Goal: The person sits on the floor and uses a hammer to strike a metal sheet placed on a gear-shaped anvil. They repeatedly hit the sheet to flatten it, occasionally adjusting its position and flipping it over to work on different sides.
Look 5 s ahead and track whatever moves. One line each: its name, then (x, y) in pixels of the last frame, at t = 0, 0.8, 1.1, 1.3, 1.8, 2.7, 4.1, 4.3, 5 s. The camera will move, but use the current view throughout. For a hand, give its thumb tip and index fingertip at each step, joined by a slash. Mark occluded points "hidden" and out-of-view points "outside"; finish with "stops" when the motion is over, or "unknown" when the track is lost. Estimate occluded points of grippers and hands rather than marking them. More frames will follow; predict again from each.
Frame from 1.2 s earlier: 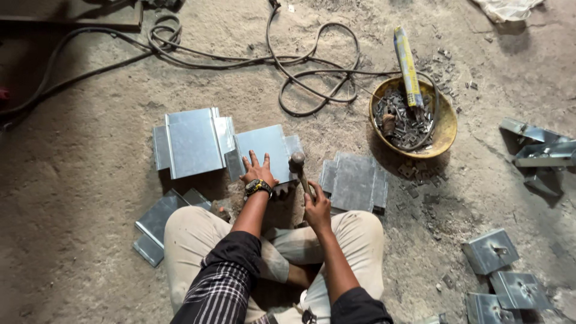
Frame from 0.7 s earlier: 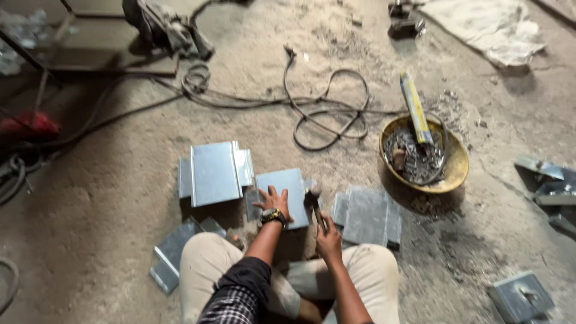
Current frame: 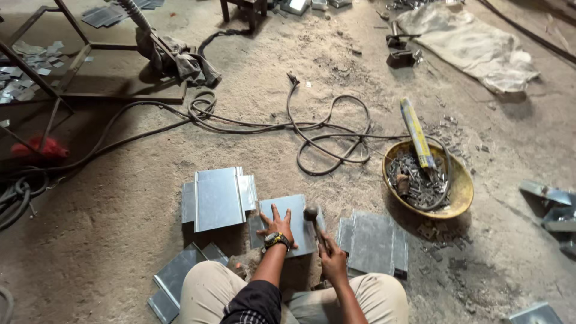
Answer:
hammer with dark handle: (316, 228) (325, 213) (321, 220) (320, 221) (323, 216) (326, 220) (332, 224) (319, 232) (319, 218)
flat metal sheet with side tabs: (287, 226) (286, 220) (286, 219) (286, 219) (284, 218) (284, 216) (284, 214) (283, 213) (286, 230)
left hand: (298, 248)/(289, 208) (298, 242)/(288, 204) (299, 241)/(287, 202) (298, 240)/(288, 202) (297, 239)/(287, 201) (294, 236)/(287, 198) (297, 234)/(285, 197) (298, 233)/(285, 196) (302, 253)/(292, 212)
right hand: (320, 247)/(322, 232) (326, 240)/(328, 224) (326, 243)/(327, 231) (324, 243)/(325, 230) (325, 237)/(326, 226) (327, 243)/(330, 231) (333, 250)/(336, 239) (326, 251)/(325, 242) (321, 237)/(323, 227)

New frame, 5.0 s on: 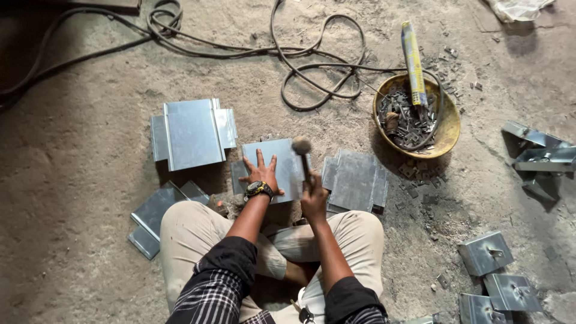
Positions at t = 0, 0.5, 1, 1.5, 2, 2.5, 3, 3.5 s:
hammer with dark handle: (304, 161) (304, 167) (316, 153) (313, 153) (313, 151) (310, 149) (314, 160) (307, 160)
right hand: (305, 180)/(308, 170) (310, 183)/(310, 175) (320, 175)/(320, 167) (311, 175)/(315, 165) (311, 177)/(315, 167) (309, 177)/(313, 168) (313, 186)/(317, 176) (309, 183)/(308, 175)

